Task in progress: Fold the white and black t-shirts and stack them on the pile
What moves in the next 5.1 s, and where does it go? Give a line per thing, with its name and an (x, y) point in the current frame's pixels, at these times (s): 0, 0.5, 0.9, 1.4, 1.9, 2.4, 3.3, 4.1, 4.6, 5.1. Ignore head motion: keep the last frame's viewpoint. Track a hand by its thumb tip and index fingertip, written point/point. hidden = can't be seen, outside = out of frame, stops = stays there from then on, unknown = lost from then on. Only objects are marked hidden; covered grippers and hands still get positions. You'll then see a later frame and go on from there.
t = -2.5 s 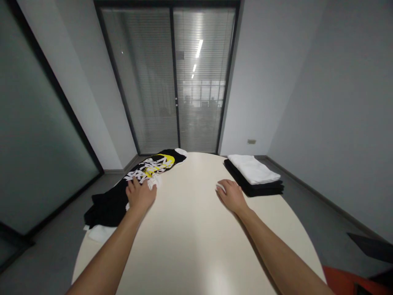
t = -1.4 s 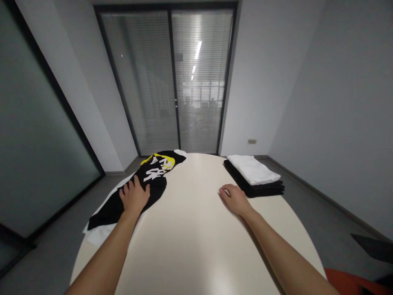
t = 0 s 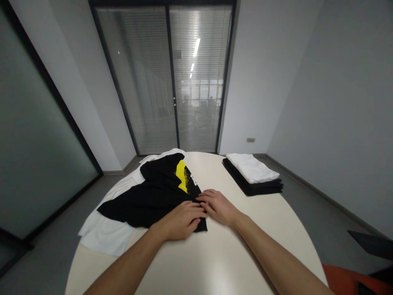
black t-shirt with yellow and white print: (158, 193) (163, 195) (172, 196) (177, 204) (186, 208) (191, 214) (195, 222) (200, 234) (194, 224) (195, 215)
left hand: (200, 220)/(210, 219) (194, 212)/(198, 206) (200, 233)/(204, 219) (216, 258)/(220, 249) (214, 257)/(221, 259) (207, 240)/(211, 211) (208, 247)/(209, 213) (186, 196)/(181, 188) (182, 196)/(180, 182) (184, 197)/(182, 183)
right hand: (203, 203)/(197, 199) (219, 192)/(215, 190) (218, 192)/(215, 192) (218, 199)/(216, 199) (221, 199)/(221, 196) (219, 191)/(217, 190) (216, 205)/(217, 191) (221, 217)/(224, 207) (192, 191)/(192, 185) unknown

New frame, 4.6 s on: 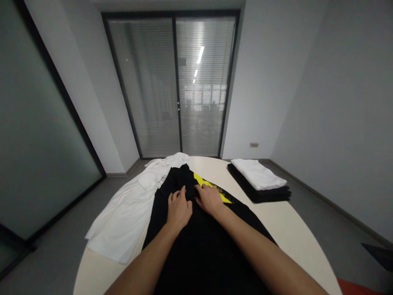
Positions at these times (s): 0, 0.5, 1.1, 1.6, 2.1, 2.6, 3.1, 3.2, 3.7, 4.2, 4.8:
black t-shirt with yellow and white print: (200, 231) (201, 221) (202, 226) (200, 227) (198, 228) (198, 227) (199, 230) (200, 230) (201, 234) (200, 240) (202, 237)
left hand: (187, 201)/(186, 187) (190, 203)/(187, 188) (194, 202)/(191, 193) (188, 196)/(182, 190) (172, 186)/(167, 180) (166, 184)/(159, 174) (184, 195)/(180, 188) (184, 196)/(180, 188) (184, 200)/(181, 192) (173, 205)/(166, 197) (187, 198)/(181, 186)

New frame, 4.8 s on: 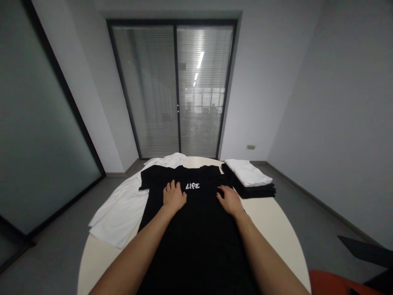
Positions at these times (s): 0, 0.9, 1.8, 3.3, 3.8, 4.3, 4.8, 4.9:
black t-shirt with yellow and white print: (194, 227) (190, 212) (190, 211) (193, 213) stops
right hand: (218, 193)/(218, 188) (203, 168)/(204, 168) (199, 169)/(201, 166) (227, 162)/(227, 161) (213, 173)/(213, 169) (210, 175)/(215, 171) (222, 182)/(223, 182) (222, 181)/(222, 181)

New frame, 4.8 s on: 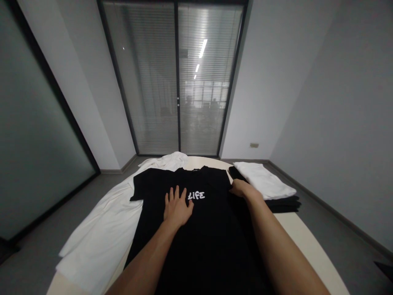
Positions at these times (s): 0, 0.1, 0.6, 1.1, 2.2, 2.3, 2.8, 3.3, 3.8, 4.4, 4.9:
black t-shirt with yellow and white print: (196, 233) (196, 233) (196, 232) (195, 231) (195, 230) (195, 230) (195, 232) (199, 238) (200, 240) (198, 242) (193, 242)
right hand: (231, 192)/(232, 190) (231, 190)/(231, 189) (229, 180)/(228, 176) (208, 185)/(212, 177) (223, 178)/(222, 173) (220, 178)/(220, 173) (209, 184)/(213, 177) (235, 200)/(234, 196) (244, 200)/(241, 196) (240, 197)/(239, 194) (217, 199)/(215, 190)

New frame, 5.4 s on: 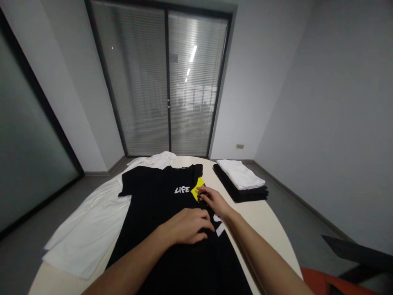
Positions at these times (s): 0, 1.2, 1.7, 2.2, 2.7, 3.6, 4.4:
black t-shirt with yellow and white print: (177, 226) (173, 226) (172, 226) (172, 225) (172, 223) (172, 212) (170, 215)
left hand: (207, 237)/(213, 232) (205, 274)/(214, 265) (207, 293)/(206, 280) outside/(233, 280) (204, 256)/(210, 223) (197, 229)/(198, 205) (198, 222)/(195, 203)
right hand: (201, 196)/(196, 190) (192, 191)/(187, 187) (191, 189)/(189, 187) (189, 190)/(186, 188) (201, 183)/(199, 180) (199, 163)/(200, 166) (191, 173)/(193, 172)

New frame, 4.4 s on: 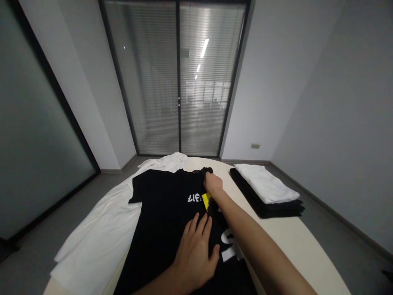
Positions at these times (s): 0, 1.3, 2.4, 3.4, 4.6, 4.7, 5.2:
black t-shirt with yellow and white print: (183, 229) (186, 243) (185, 250) (185, 252) (198, 253) (199, 251) (196, 249)
left hand: (219, 246)/(212, 219) outside/(259, 291) outside outside outside outside (151, 194)/(149, 187)
right hand: (206, 179)/(207, 178) (225, 198)/(226, 201) (226, 205)/(227, 205) (225, 205)/(227, 205) (233, 202)/(233, 199) (230, 201)/(230, 197) (225, 201)/(224, 199)

